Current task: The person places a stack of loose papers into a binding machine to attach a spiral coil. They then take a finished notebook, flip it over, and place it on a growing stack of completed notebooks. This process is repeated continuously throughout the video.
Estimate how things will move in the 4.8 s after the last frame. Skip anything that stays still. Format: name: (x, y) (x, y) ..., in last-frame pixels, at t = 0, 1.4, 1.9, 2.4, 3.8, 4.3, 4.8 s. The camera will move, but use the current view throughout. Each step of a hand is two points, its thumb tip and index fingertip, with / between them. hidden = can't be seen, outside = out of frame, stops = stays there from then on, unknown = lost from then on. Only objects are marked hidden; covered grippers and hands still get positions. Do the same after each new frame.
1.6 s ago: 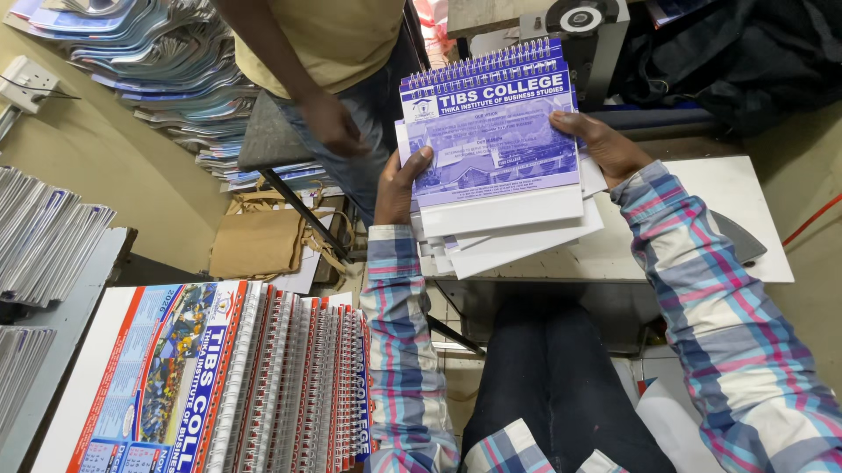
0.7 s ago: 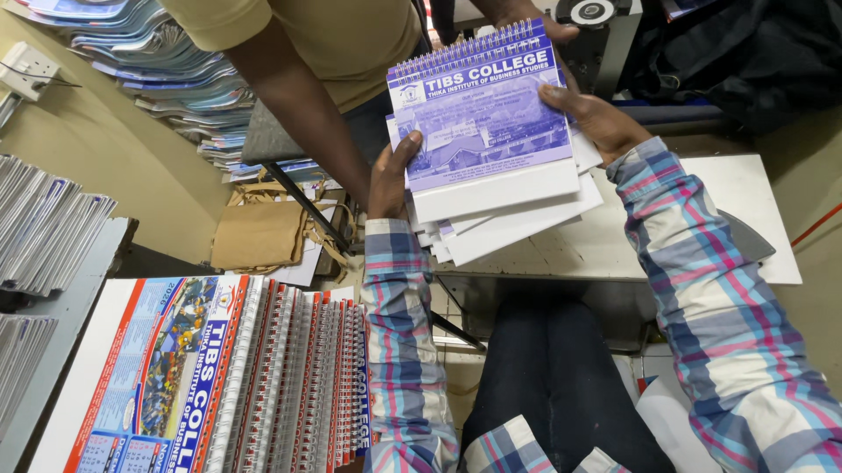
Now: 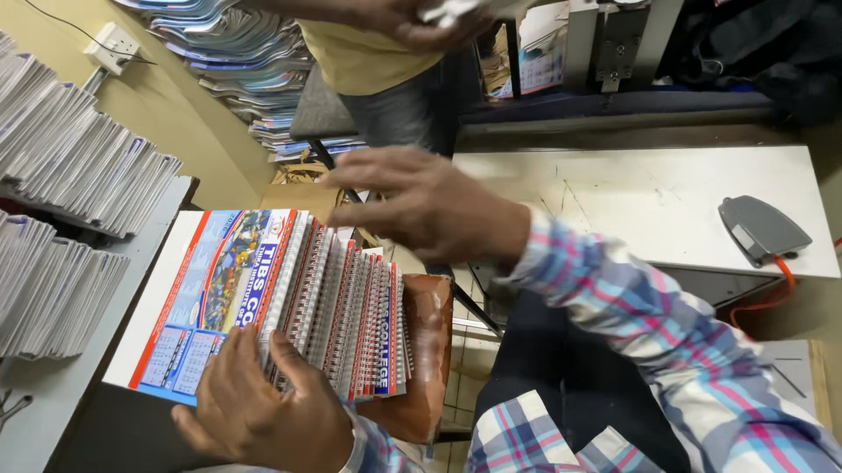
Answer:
spiral-bound desk calendar: (204, 302) (598, 194) (595, 180) (599, 176) (601, 166) (623, 152) (579, 380)
left hand: (268, 339)/(251, 340) (585, 168)/(590, 159) (588, 150)/(582, 133) (589, 144)/(573, 130) (593, 203)/(590, 193) (550, 104)/(542, 112) (356, 291)/(296, 271)
right hand: (361, 238)/(331, 228) (622, 146)/(623, 149) (601, 153)/(615, 143) (600, 150)/(614, 135) (757, 214)/(762, 216) (638, 245)/(676, 198) (578, 349)/(557, 310)

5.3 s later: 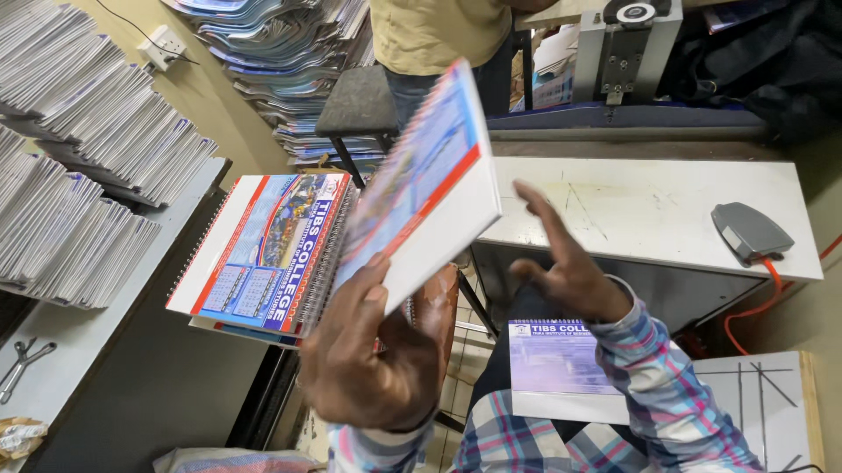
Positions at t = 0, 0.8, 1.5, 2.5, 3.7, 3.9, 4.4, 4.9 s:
spiral-bound desk calendar: (414, 197) (604, 196) (610, 212) (608, 184) (609, 171) (610, 169) (621, 160) (580, 321)
left hand: (437, 282)/(392, 297) (581, 196)/(585, 189) (583, 169)/(583, 170) (587, 158)/(589, 141) (599, 200)/(604, 192) (600, 198)/(603, 191) (596, 91)/(580, 109) (472, 227)/(465, 217)
right hand: (503, 275)/(517, 187) (619, 190)/(615, 181) (646, 170)/(647, 171) (599, 163)/(613, 150) (728, 220)/(735, 203) (726, 220)/(736, 200) (657, 231)/(675, 180) (614, 285)/(608, 260)

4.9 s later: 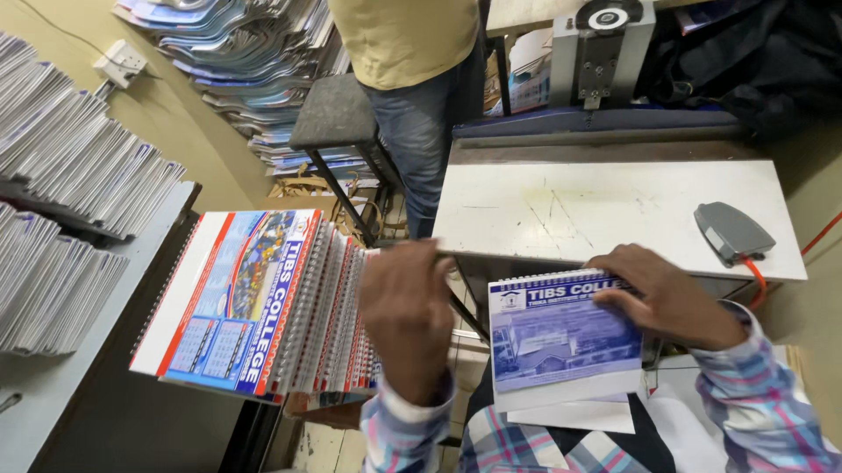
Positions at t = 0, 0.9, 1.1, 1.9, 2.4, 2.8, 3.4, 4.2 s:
spiral-bound desk calendar: (566, 339) (549, 361) stops
spiral-bound desk calendar: (224, 300) (343, 282) (484, 233) (589, 251) (580, 196) stops
left hand: (449, 266)/(441, 255) (371, 395)/(374, 375) (487, 306)/(475, 310) (566, 196)/(570, 174) (567, 165)/(576, 149) (564, 166)/(567, 152) (567, 162)/(569, 139) (571, 170)/(568, 145)
right hand: (598, 307)/(591, 279) (435, 304)/(418, 281) (603, 263)/(584, 247) (602, 198)/(601, 195) (602, 146)/(606, 160) (588, 166)/(595, 157) (583, 163)/(593, 143) (572, 161)/(595, 137)

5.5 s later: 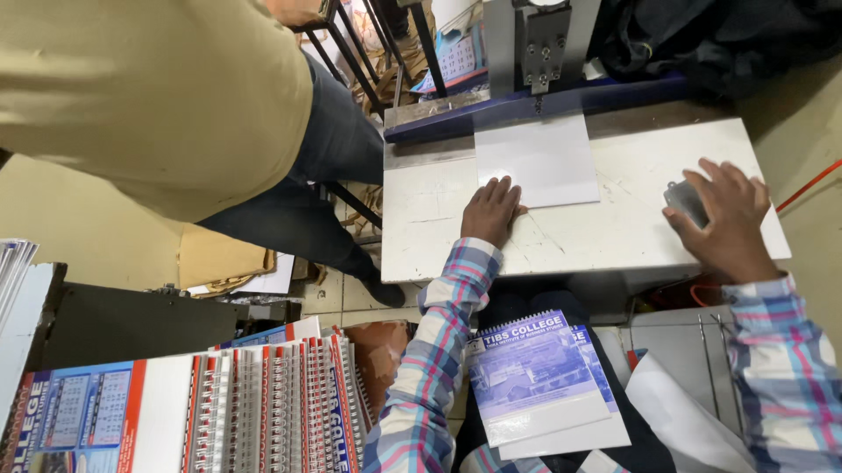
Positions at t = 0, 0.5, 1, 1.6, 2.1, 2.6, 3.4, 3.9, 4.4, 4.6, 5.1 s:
spiral-bound desk calendar: (537, 160) (556, 187) (577, 276) (539, 319) (547, 314) (514, 327) (535, 279) (504, 370) (528, 370) stops
spiral-bound desk calendar: (99, 418) (99, 418) (99, 418) (99, 418) (99, 418) (99, 418) (99, 418) (99, 418) (99, 418) (99, 418) (136, 445)
left hand: (536, 206)/(523, 189) (464, 152)/(480, 164) (479, 338)/(554, 353) (509, 319)/(467, 248) (500, 330)/(479, 295) (427, 366)/(393, 365) (438, 383)/(420, 348) (429, 411)/(406, 371) outside outside outside
right hand: (669, 217)/(686, 181) (615, 238)/(616, 223) (610, 259)/(624, 230) (592, 331)/(572, 289) (596, 351)/(561, 318) (655, 389)/(595, 339) (656, 281)/(615, 244) (591, 455)/(551, 380) (553, 420)/(512, 366) (493, 457)/(452, 401) (506, 469)/(470, 417)

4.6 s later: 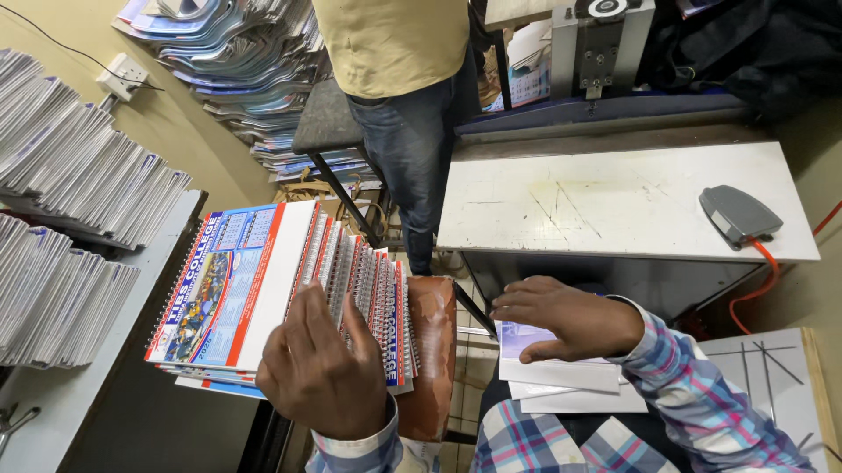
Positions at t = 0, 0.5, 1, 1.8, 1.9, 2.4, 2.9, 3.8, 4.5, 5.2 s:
spiral-bound desk calendar: (233, 286) (261, 301) (574, 187) (597, 205) (596, 206) (598, 221) (591, 175) (602, 173) (601, 174) (604, 204)
left hand: (339, 300)/(314, 292) (311, 307)/(307, 305) (492, 235)/(461, 219) (565, 219)/(577, 213) (564, 218)/(575, 213) (574, 192)/(577, 184) (573, 155)/(575, 140) (606, 207)/(601, 191) (593, 208)/(594, 191) (534, 173)/(541, 177)
right hand: (523, 369)/(494, 325) (533, 374)/(506, 341) (661, 233)/(650, 214) (625, 223)/(621, 209) (620, 221)/(619, 210) (604, 185)/(607, 180) (602, 148)/(607, 144) (615, 183)/(620, 175) (719, 206)/(725, 198) (662, 216)/(642, 225)

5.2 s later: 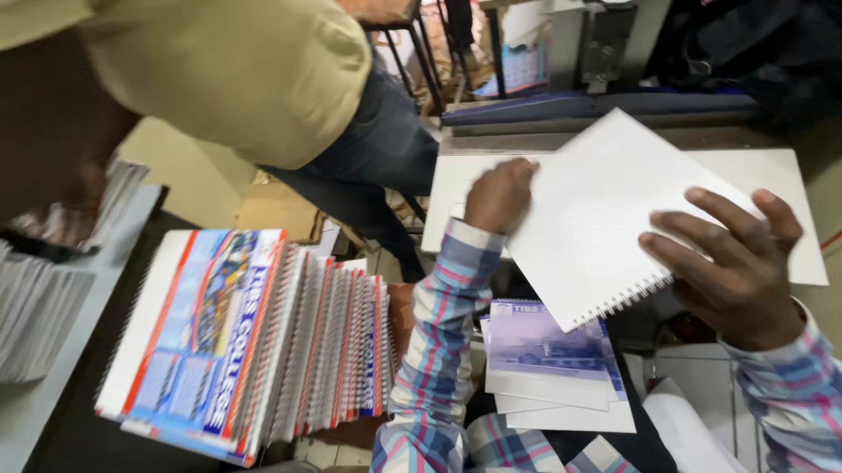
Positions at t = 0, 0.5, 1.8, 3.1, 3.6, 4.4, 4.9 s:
spiral-bound desk calendar: (608, 217) (565, 360) stops
spiral-bound desk calendar: (191, 328) (223, 299) (566, 273) (597, 176) (601, 173) (605, 170) (611, 157)
left hand: (532, 177)/(540, 180) (291, 345)/(268, 340) (496, 322)/(498, 320) (593, 148)/(578, 127) (595, 214)/(596, 196) (591, 208)/(596, 193) (602, 166)/(590, 162)
right hand: (675, 245)/(651, 252) (556, 351)/(538, 313) (648, 275)/(615, 278) (606, 153)/(615, 137) (600, 151)/(611, 137) (725, 230)/(741, 204) (715, 247)/(738, 218)

